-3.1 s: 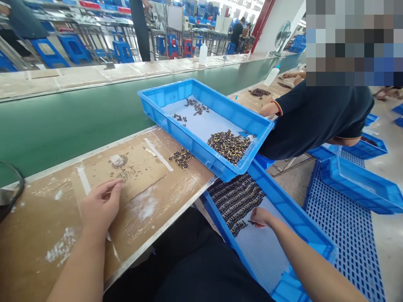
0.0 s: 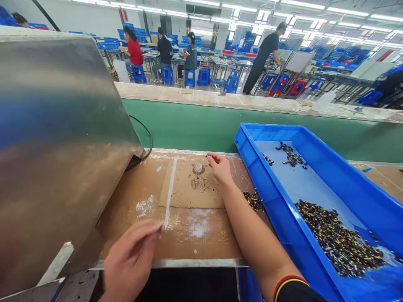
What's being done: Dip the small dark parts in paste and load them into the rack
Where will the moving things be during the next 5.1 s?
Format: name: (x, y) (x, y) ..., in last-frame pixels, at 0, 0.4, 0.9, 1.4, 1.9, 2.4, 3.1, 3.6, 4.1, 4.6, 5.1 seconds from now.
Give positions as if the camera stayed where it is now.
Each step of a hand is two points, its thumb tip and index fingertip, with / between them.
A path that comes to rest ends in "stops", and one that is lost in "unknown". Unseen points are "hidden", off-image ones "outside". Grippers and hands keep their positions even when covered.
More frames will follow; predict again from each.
small black and yellow part: (207, 156) (207, 159) (202, 160) (200, 162) (199, 162) (199, 162) (206, 159) (199, 176) (196, 179) stops
right hand: (208, 156)/(206, 155) (208, 158)/(206, 156) (204, 160)/(202, 158) (201, 162)/(200, 159) (201, 162)/(199, 160) (201, 162)/(198, 160) (209, 158)/(208, 157) (201, 175)/(200, 176) (198, 183)/(197, 177) stops

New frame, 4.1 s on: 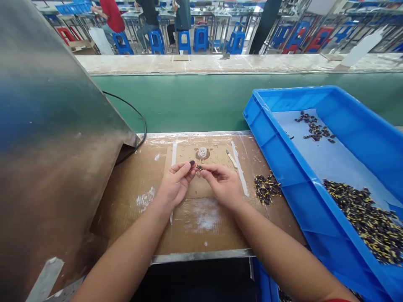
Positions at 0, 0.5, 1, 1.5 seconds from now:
left hand: (192, 164)/(190, 164) (193, 167)/(192, 167) (195, 168)/(193, 168) (201, 172)/(198, 168)

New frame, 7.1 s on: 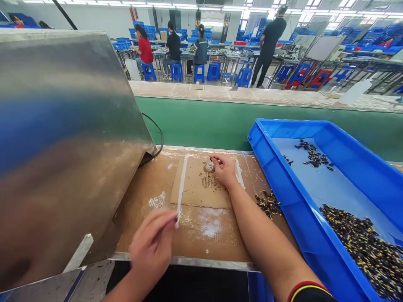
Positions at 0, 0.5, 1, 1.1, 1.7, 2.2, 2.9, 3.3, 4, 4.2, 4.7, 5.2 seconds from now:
small black and yellow part: (210, 159) (210, 159) (210, 159) (211, 160) (217, 157) (232, 157) (210, 175) (207, 178) (210, 176) (211, 177) (209, 178) (204, 181)
small flat dark piece: hidden (192, 173) (194, 174) (194, 175) (195, 173) (196, 174) (199, 175) (202, 178) (204, 175) (205, 178) (199, 175) (200, 177)
left hand: (169, 224)/(174, 216) (193, 173)/(193, 169) (194, 174)/(196, 170) (194, 174)/(196, 170) (197, 173)/(195, 169) (198, 174)/(196, 170) (202, 175)/(199, 175) (204, 179)/(203, 174) (201, 183)/(206, 179) (203, 184)/(205, 180) (199, 175)/(198, 176) (201, 177)/(200, 178)
right hand: (213, 158)/(208, 157) (213, 159)/(208, 158) (214, 159)/(209, 157) (214, 159)/(209, 157) (219, 154)/(218, 155) (233, 156)/(228, 163) (212, 176)/(211, 174) (209, 179)/(209, 176) (213, 177)/(213, 176) (214, 177)/(213, 176) (211, 183)/(210, 176) (207, 187)/(205, 181)

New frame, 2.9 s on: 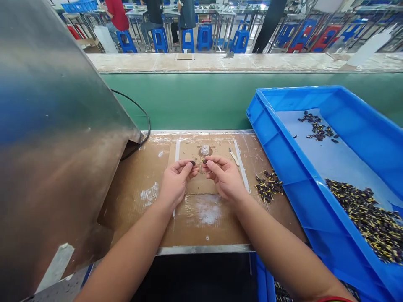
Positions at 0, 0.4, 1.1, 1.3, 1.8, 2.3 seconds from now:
small black and yellow part: (205, 162) (202, 166) (205, 163) (206, 164) (204, 165) (197, 169)
left hand: (195, 163)/(192, 163) (198, 167)/(197, 161) (195, 171)/(200, 167) (198, 172)/(200, 168) (192, 163)/(190, 164) (193, 166)/(193, 166)
right hand: (207, 163)/(206, 160) (204, 167)/(204, 164) (208, 164)/(208, 163) (209, 163)/(208, 162) (206, 171)/(205, 163) (202, 176)/(198, 170)

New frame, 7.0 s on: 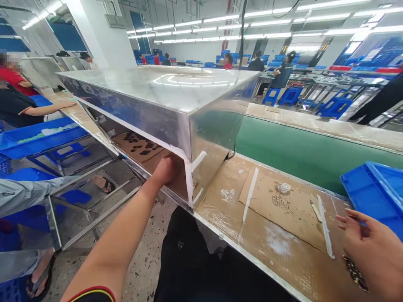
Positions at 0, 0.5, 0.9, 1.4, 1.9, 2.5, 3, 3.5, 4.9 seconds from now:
small black and yellow part: hidden (317, 189) (299, 179) (309, 181) (299, 178) (294, 178) (293, 178) (294, 178) (324, 200)
small flat dark piece: hidden hidden hidden hidden (271, 181) (278, 185) (281, 189) (281, 189) (294, 194)

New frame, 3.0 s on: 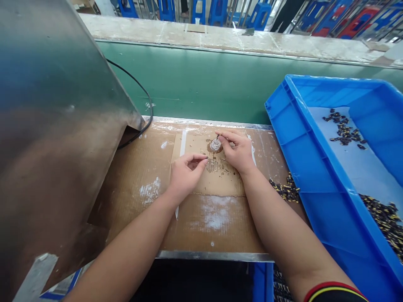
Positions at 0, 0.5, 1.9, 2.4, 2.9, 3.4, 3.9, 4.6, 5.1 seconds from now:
small black and yellow part: (218, 136) (218, 135) (245, 166) (247, 166) (241, 161) (247, 165) (248, 164) (243, 161) (240, 158)
small flat dark piece: (207, 159) (207, 159) (218, 163) stops
left hand: (207, 160)/(207, 158) (208, 161)/(207, 158) (222, 163)/(215, 163) stops
right hand: (221, 136)/(215, 133) (222, 136)/(216, 132) (246, 165)/(246, 166) (246, 166)/(246, 165) (240, 161)/(242, 162) (244, 164)/(245, 164) (246, 165)/(245, 164) (242, 160)/(242, 163) (243, 156)/(239, 158)

